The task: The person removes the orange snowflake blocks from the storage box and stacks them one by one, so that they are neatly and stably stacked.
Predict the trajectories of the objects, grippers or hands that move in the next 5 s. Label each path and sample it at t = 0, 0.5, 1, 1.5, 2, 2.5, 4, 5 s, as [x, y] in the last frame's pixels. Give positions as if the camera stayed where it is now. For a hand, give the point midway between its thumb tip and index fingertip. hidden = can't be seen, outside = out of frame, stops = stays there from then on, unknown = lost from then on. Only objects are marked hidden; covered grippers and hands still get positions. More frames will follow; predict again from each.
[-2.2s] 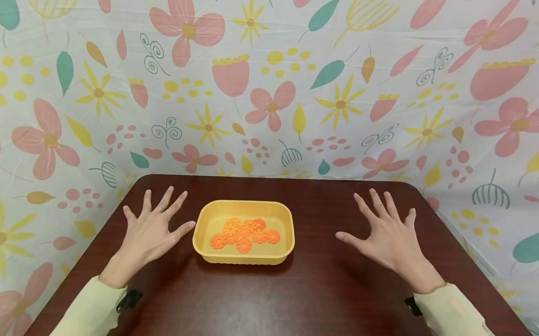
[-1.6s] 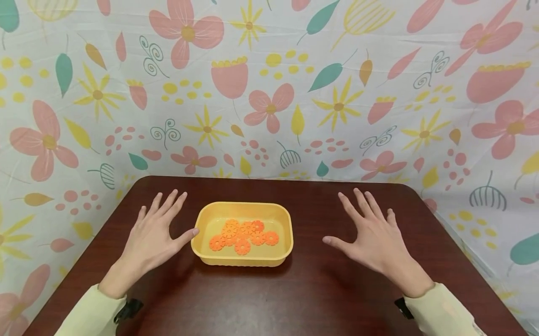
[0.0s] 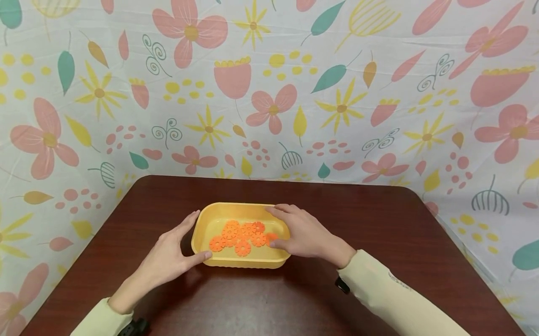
right hand: [276, 227] [263, 236] [255, 242] [254, 245] stops

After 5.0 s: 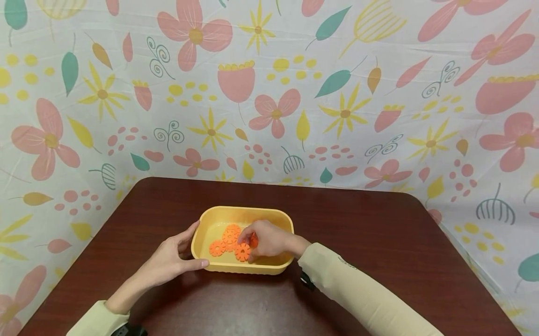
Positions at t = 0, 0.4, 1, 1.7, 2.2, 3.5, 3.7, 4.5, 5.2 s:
orange snowflake block: [243, 252] [243, 249] [249, 239] [271, 228] [290, 222] [326, 232] [328, 233] [330, 236] [331, 238]
right hand: [253, 254] [253, 250] [258, 240] [280, 229] [300, 225] [336, 233] [338, 234] [340, 238] [340, 238]

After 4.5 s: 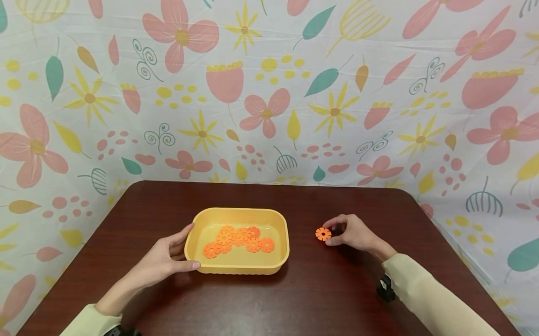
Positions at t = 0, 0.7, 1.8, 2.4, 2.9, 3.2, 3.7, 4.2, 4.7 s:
right hand: [334, 235] [334, 236] [333, 237] [330, 233] [313, 232] [303, 232] [283, 233] [267, 241] [261, 245]

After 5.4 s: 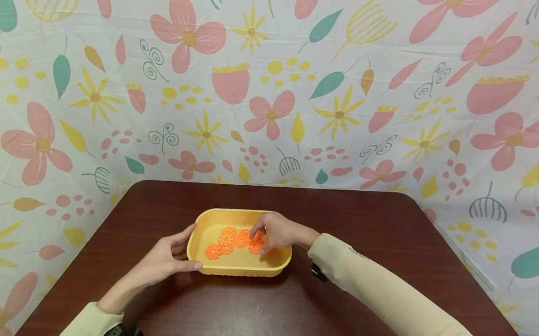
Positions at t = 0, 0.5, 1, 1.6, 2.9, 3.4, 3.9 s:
orange snowflake block: [255, 247] [255, 247] [255, 246] [248, 252] [245, 254] stops
right hand: [263, 247] [264, 248] [265, 248] [257, 255] stops

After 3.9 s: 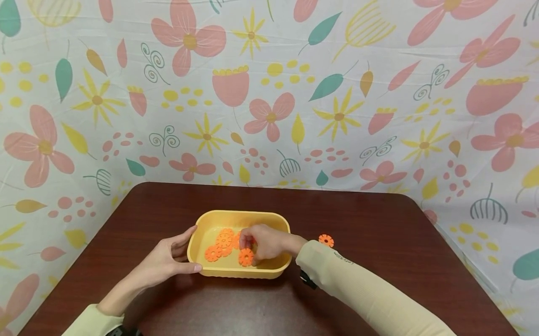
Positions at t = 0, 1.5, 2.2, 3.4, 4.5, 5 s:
orange snowflake block: [246, 258] [249, 245] [261, 237] [311, 231] [328, 239] [328, 240]
right hand: [257, 258] [257, 248] [270, 239] [320, 233] [338, 239] [336, 241]

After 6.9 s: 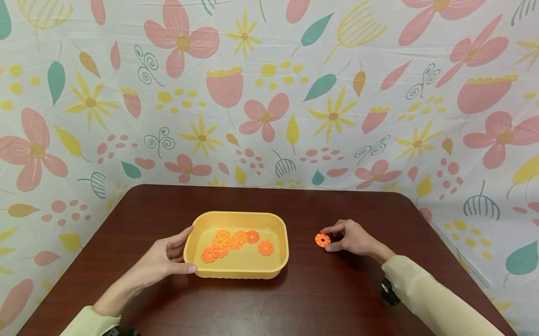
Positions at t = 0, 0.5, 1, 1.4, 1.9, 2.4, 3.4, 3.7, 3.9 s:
right hand: [332, 241] [332, 240] [326, 239] [313, 238] [290, 236] [269, 237] [248, 238] stops

